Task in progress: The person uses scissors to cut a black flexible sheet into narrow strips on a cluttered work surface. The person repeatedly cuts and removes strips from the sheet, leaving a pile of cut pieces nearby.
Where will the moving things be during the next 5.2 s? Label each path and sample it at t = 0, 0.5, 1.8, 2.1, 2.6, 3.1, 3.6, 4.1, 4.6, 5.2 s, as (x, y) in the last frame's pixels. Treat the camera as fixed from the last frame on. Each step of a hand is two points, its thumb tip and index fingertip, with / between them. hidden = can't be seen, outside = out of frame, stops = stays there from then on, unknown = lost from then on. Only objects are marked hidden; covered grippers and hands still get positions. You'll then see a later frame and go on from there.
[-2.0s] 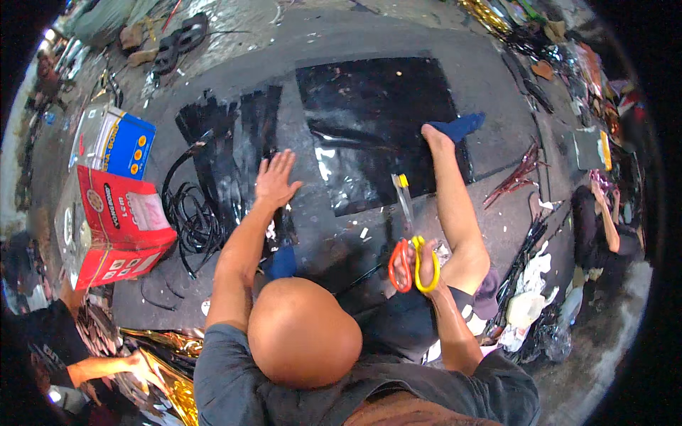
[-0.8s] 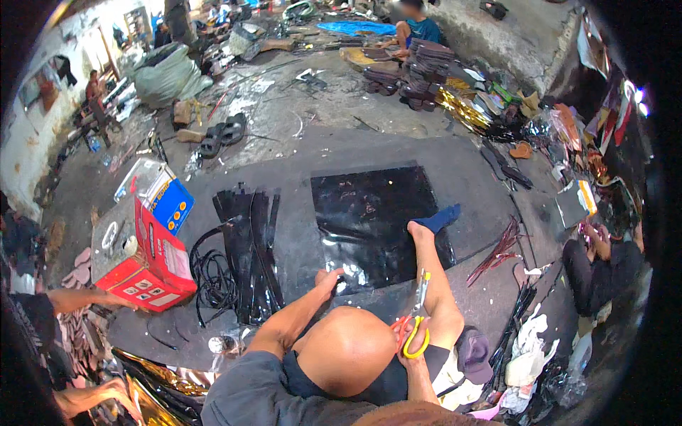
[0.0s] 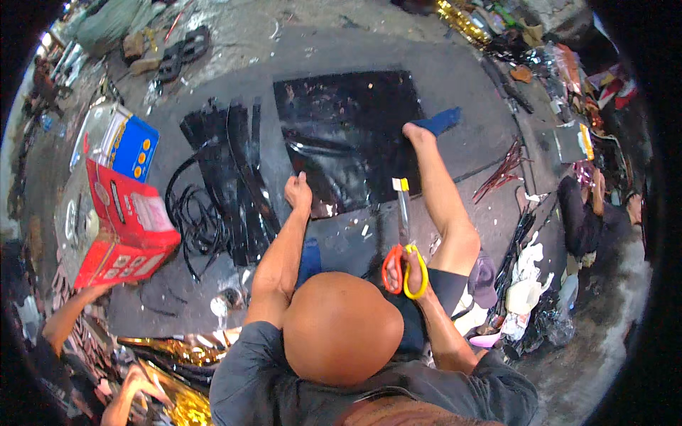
scissors with orange and yellow handles: (404, 241) (352, 252) (329, 242) (328, 241) (328, 237) (326, 225) (319, 210) (307, 168) (292, 121) (289, 89)
left hand: (306, 175)/(305, 184) (309, 202)/(311, 208) (316, 206)/(312, 214) (314, 213)/(310, 221) (315, 210)/(311, 220) (317, 210)/(316, 218) (316, 206)/(318, 215) (314, 206)/(315, 214) (310, 214)/(306, 227) (302, 230)/(303, 241)
right hand: (412, 250)/(393, 267) (355, 246)/(355, 276) (332, 235)/(331, 266) (328, 240)/(331, 266) (326, 233)/(331, 263) (325, 223)/(328, 254) (320, 206)/(325, 236) (304, 162)/(312, 192) (289, 111)/(295, 136) (284, 77)/(288, 104)

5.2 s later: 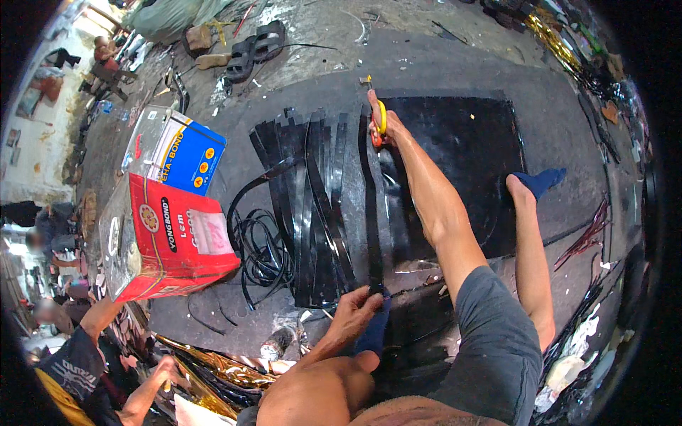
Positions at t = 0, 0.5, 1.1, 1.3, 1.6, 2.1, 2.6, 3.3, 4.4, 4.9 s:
scissors with orange and yellow handles: (376, 108) (424, 187) (413, 321) (410, 312) (414, 301) (414, 297) (412, 294) (409, 284) (388, 143) (387, 113)
glossy black sheet: (453, 173) (453, 173) (452, 187) (449, 185) (449, 184) (449, 186) (449, 186) (447, 185) (457, 179) (457, 179)
left hand: (376, 290)/(374, 300) (389, 252)/(380, 242) (399, 242)/(396, 249) (398, 241)/(394, 248) (397, 241)/(394, 249) (404, 260)/(398, 270) (403, 260)/(397, 271) (404, 255)/(403, 265) (402, 275)/(395, 288) (385, 284)/(372, 299)
right hand: (371, 92)/(374, 125) (434, 182)/(420, 211) (418, 324)/(405, 345) (416, 312)/(402, 336) (420, 298)/(406, 324) (416, 297)/(409, 320) (411, 296)/(408, 319) (409, 283)/(406, 307) (384, 134)/(388, 159) (380, 98)/(382, 132)

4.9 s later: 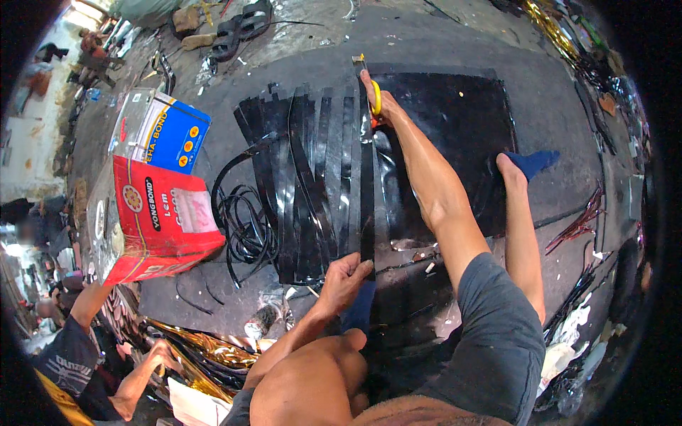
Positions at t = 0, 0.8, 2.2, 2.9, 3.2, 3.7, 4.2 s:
scissors with orange and yellow handles: (370, 87) (391, 105) (412, 284) (411, 279) (408, 271) (408, 272) (405, 260)
narrow black strip: (367, 181) (337, 176) (335, 183) stops
left hand: (367, 259)/(354, 276) (356, 249)/(342, 236) (390, 216)/(388, 221) (401, 238)/(396, 246) (397, 239)/(391, 247) (399, 232)/(398, 242) (398, 230)/(399, 238)
right hand: (362, 73)/(365, 107) (395, 90)/(391, 123) (417, 280)/(407, 308) (415, 277)/(406, 303) (410, 272)/(402, 297) (405, 273)/(403, 296) (403, 258)/(402, 285)

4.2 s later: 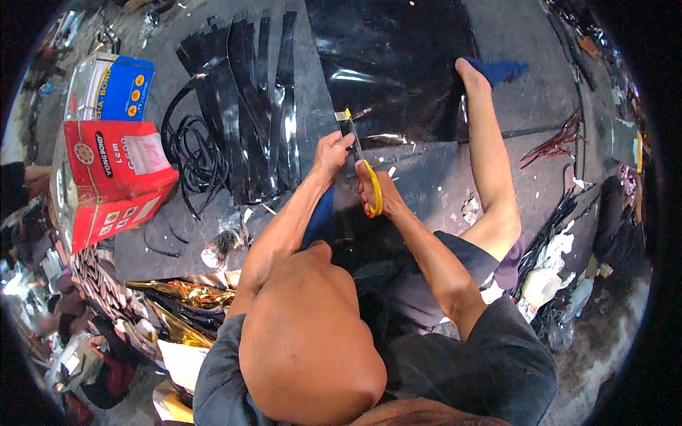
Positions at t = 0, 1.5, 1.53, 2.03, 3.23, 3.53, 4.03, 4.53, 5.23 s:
scissors with orange and yellow handles: (362, 163) (343, 70) (338, 65) (321, 5) (381, 148) (378, 183) (344, 203) (352, 190) (348, 190)
narrow black strip: hidden (336, 100) (332, 98) (316, 72) (290, 82) stops
left hand: (353, 134)/(356, 143) (353, 152)/(348, 166) (352, 152)/(344, 169) (335, 163)/(333, 177) (339, 108)/(339, 112) (331, 125)/(329, 130) (329, 123)/(328, 129) (327, 122)/(329, 128) (340, 147)/(334, 158)
right hand: (360, 160)/(363, 192) (334, 60)/(342, 89) (331, 53)/(340, 84) outside/(320, 24) (402, 143)/(372, 175) (389, 180)/(369, 210) (349, 202)/(341, 232) (359, 185)/(347, 218) (350, 189)/(348, 220)

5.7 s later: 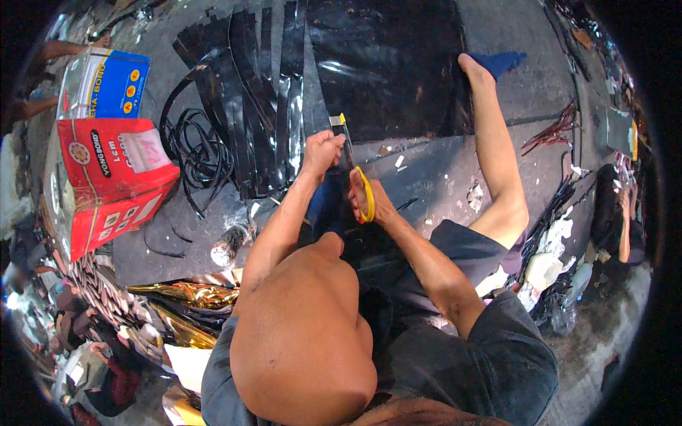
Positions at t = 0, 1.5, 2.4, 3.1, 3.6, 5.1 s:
scissors with orange and yellow handles: (354, 169) (330, 60) outside (405, 127) (421, 158) (374, 178)
glossy black sheet: (389, 64) (395, 52) (395, 52) (395, 50) (396, 44) (393, 59)
narrow black strip: hidden (327, 94) (315, 63) (301, 71) stops
left hand: (343, 136)/(338, 147) (341, 135)/(332, 152) (330, 156)/(319, 175) (361, 137)/(350, 132) (358, 105)/(341, 99) (350, 109)/(346, 116)
right hand: (355, 171)/(353, 198) (327, 48)/(330, 80) outside/(312, 12) (428, 114)/(399, 149) (441, 151)/(409, 174) (384, 171)/(370, 204)

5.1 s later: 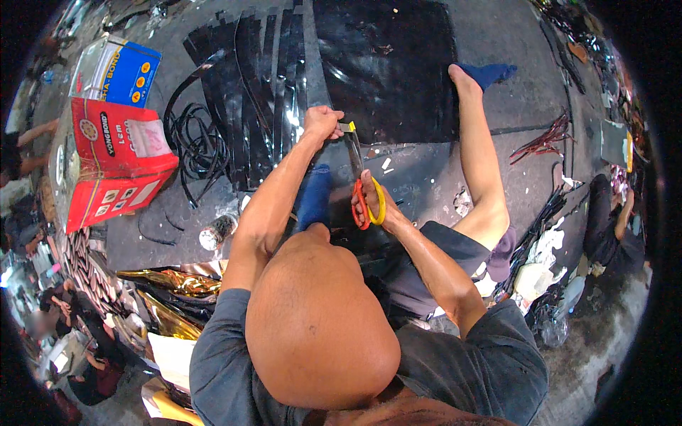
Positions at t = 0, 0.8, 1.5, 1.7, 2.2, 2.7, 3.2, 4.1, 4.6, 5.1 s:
scissors with orange and yellow handles: (360, 177) (356, 167) (355, 163) (354, 152) (350, 137) (342, 80) (331, 22) (385, 121) (365, 195) (371, 175)
narrow black strip: hidden hidden hidden hidden hidden (333, 93) (330, 83) (310, 84) stops
left hand: (343, 113)/(338, 119) (347, 138)/(342, 148) (346, 132)/(346, 141) (347, 132)/(346, 140) (346, 130)/(345, 139) (347, 131)/(340, 142) (343, 141)/(345, 150) (350, 122)/(335, 116) (350, 121)/(346, 127) (350, 119)/(347, 124)
right hand: (369, 169)/(356, 203) (360, 165)/(356, 197) (356, 158)/(355, 192) (354, 147)/(352, 183) (350, 128)/(349, 165) (338, 68)/(342, 100) (326, 9)/(332, 33) (397, 114)/(377, 145) (373, 193)/(361, 225) (379, 171)/(367, 205)

